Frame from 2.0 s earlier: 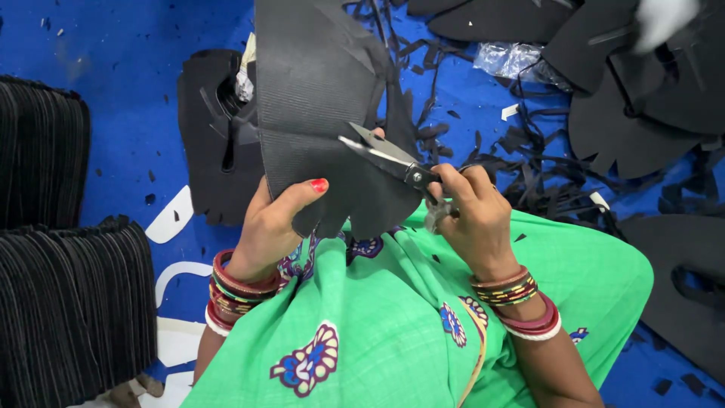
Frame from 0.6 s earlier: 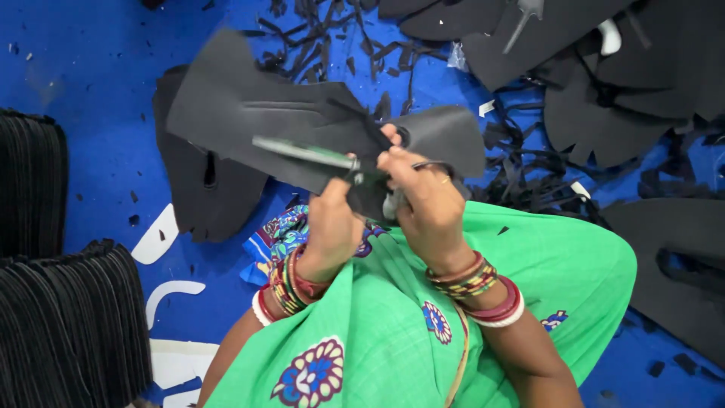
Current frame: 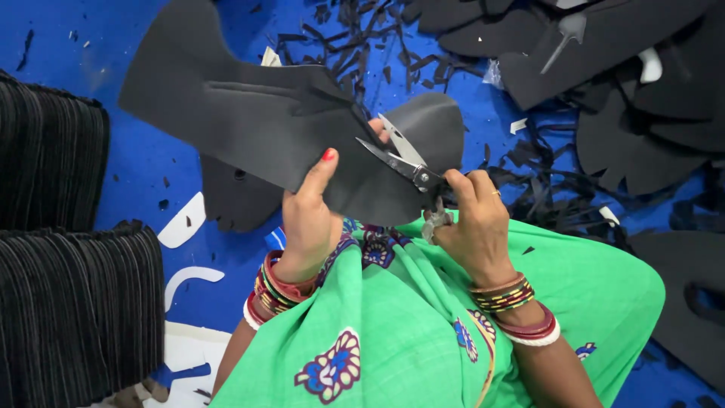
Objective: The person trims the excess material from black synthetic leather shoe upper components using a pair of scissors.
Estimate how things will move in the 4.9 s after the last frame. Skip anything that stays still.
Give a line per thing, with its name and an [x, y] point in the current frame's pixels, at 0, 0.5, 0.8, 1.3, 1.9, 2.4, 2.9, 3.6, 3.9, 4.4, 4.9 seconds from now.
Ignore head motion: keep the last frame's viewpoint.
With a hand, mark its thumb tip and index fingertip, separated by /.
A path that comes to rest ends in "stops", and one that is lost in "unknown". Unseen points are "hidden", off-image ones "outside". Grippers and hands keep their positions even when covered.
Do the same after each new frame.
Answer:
metal scissors with black handles: [421, 177] [420, 173] [461, 167] [411, 163] [416, 166] [420, 161] [426, 164] [439, 154] [465, 156] [497, 129] [549, 120]
black synthetic leather shoe upper: [300, 134] [300, 128] [272, 129] [309, 130] [312, 126] [326, 126] [324, 131] [345, 140] [354, 148] [239, 100] [252, 120]
left hand: [331, 153]/[350, 126] [332, 148]/[354, 116] [318, 144]/[329, 107] [333, 159]/[340, 134] [328, 146]/[361, 111] [356, 157]/[366, 122] [344, 173]/[354, 152] [352, 173]/[386, 164] [336, 158]/[399, 141] [207, 118]/[242, 89] [296, 192]/[266, 134]
right hand: [437, 210]/[449, 174] [451, 207]/[444, 175] [446, 200]/[464, 172] [426, 199]/[441, 154] [430, 203]/[445, 157] [441, 194]/[450, 154] [448, 188]/[453, 167] [448, 184]/[462, 157] [437, 186]/[458, 169] [460, 177]/[470, 163] [497, 164]/[517, 148]

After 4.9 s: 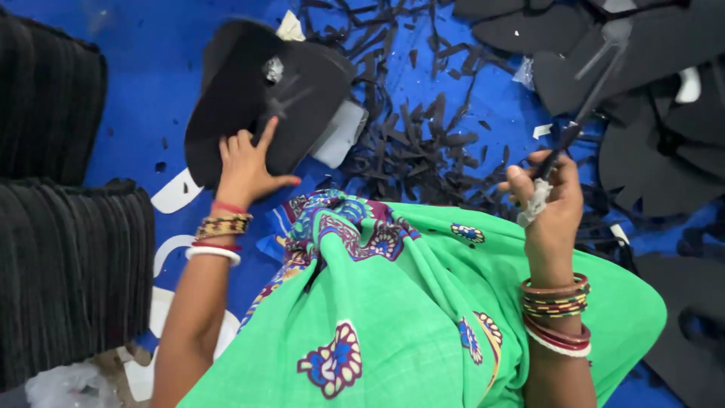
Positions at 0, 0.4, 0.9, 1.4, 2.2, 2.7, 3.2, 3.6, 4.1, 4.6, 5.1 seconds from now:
metal scissors with black handles: [570, 134] [551, 132] [712, 42] outside [497, 168] [497, 165] [477, 177] [475, 196] [469, 200] [483, 178] [472, 175]
black synthetic leather shoe upper: [263, 102] [263, 107] [246, 141] stops
black synthetic leather shoe upper: [629, 36] [629, 36] [629, 36] outside [348, 70] [365, 74] [349, 87] [377, 125] [382, 122] [338, 58] [314, 96]
left hand: [298, 180]/[273, 117] [313, 176]/[283, 128] outside [712, 258]/outside [305, 61]/[386, 20] [313, 75]/[394, 31] [310, 68]/[389, 53] [357, 81]/[411, 120] [359, 90]/[411, 117] [371, 132]/[377, 50] [362, 169]/[363, 81]
right hand: [511, 173]/[533, 159] [501, 179]/[522, 163] [638, 63]/[695, 61] outside [491, 185]/[518, 157] [497, 180]/[522, 158] [494, 189]/[503, 171] [502, 201]/[501, 183] [496, 199]/[492, 183] [474, 196]/[502, 173] [478, 191]/[494, 170]

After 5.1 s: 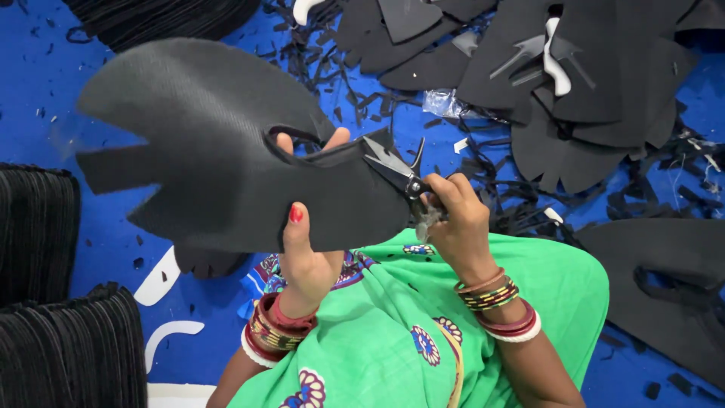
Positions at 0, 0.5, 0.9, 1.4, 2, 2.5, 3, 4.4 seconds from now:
metal scissors with black handles: [415, 186] [417, 199] [416, 200] [414, 200] [396, 195] [398, 195] [396, 187] [389, 216]
black synthetic leather shoe upper: [249, 153] [280, 144] [301, 143] [300, 149] [294, 146] [288, 147] [303, 143] [292, 170]
left hand: [294, 203]/[285, 133] [281, 186]/[306, 126] [309, 191]/[333, 146] [314, 203]/[329, 191] [285, 161]/[318, 140] [283, 169]/[308, 133] [320, 177]/[341, 147] [280, 217]/[307, 186]
right hand: [426, 198]/[430, 177] [436, 200]/[437, 185] [426, 208]/[431, 178] [428, 205]/[429, 181] [418, 213]/[415, 193] [410, 210]/[422, 185] [420, 203]/[420, 189] [412, 226]/[413, 199]

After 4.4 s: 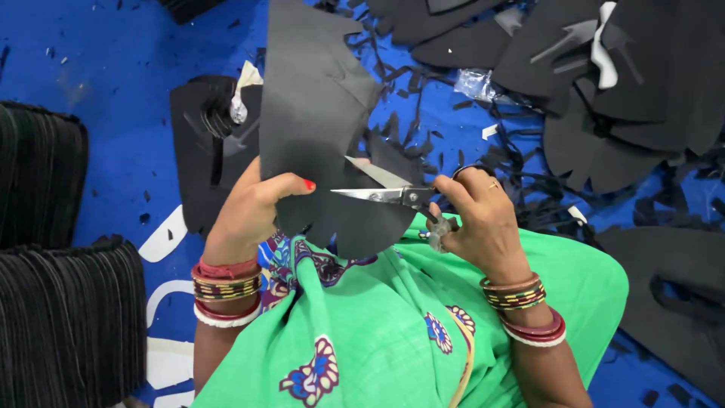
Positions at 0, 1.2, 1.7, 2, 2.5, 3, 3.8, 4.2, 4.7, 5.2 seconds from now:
metal scissors with black handles: [411, 196] [460, 144] [415, 153] [418, 163] [414, 168] [444, 155] [412, 158] [492, 142] [416, 147] [426, 151]
black synthetic leather shoe upper: [321, 136] [336, 109] [351, 100] [292, 91] [279, 92] [252, 109] [282, 111] [273, 112] [306, 113] [306, 121]
left hand: [304, 184]/[335, 155] [375, 170]/[388, 145] [394, 160]/[394, 139] [340, 136]/[346, 115] [344, 141]/[362, 116] [340, 142]/[343, 99] [337, 149]/[355, 100] [284, 125]/[321, 85] [361, 174]/[358, 147] [376, 183]/[368, 155]
right hand: [434, 209]/[440, 180] [429, 172]/[455, 144] [432, 181]/[441, 152] [421, 194]/[438, 160] [431, 189]/[436, 164] [424, 189]/[445, 158] [438, 197]/[434, 161] [448, 198]/[464, 170] [417, 193]/[435, 149] [437, 169]/[451, 150]

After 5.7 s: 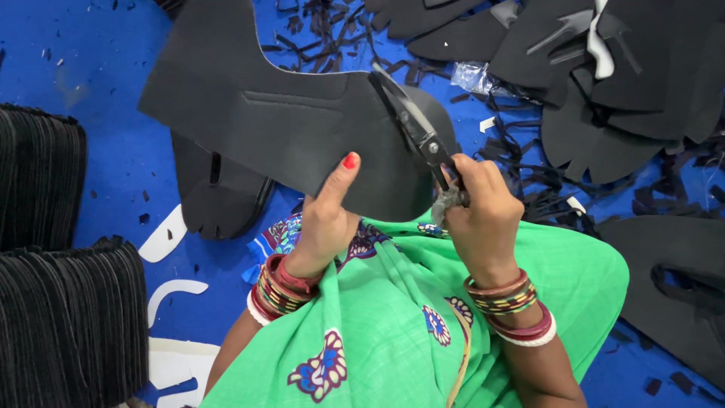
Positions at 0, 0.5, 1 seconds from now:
black synthetic leather shoe upper: [306, 125] [322, 123] [311, 118]
left hand: [366, 177]/[363, 144] [336, 154]/[366, 144] [338, 148]/[367, 129]
right hand: [447, 180]/[455, 161] [439, 188]/[449, 160] [430, 183]/[447, 165]

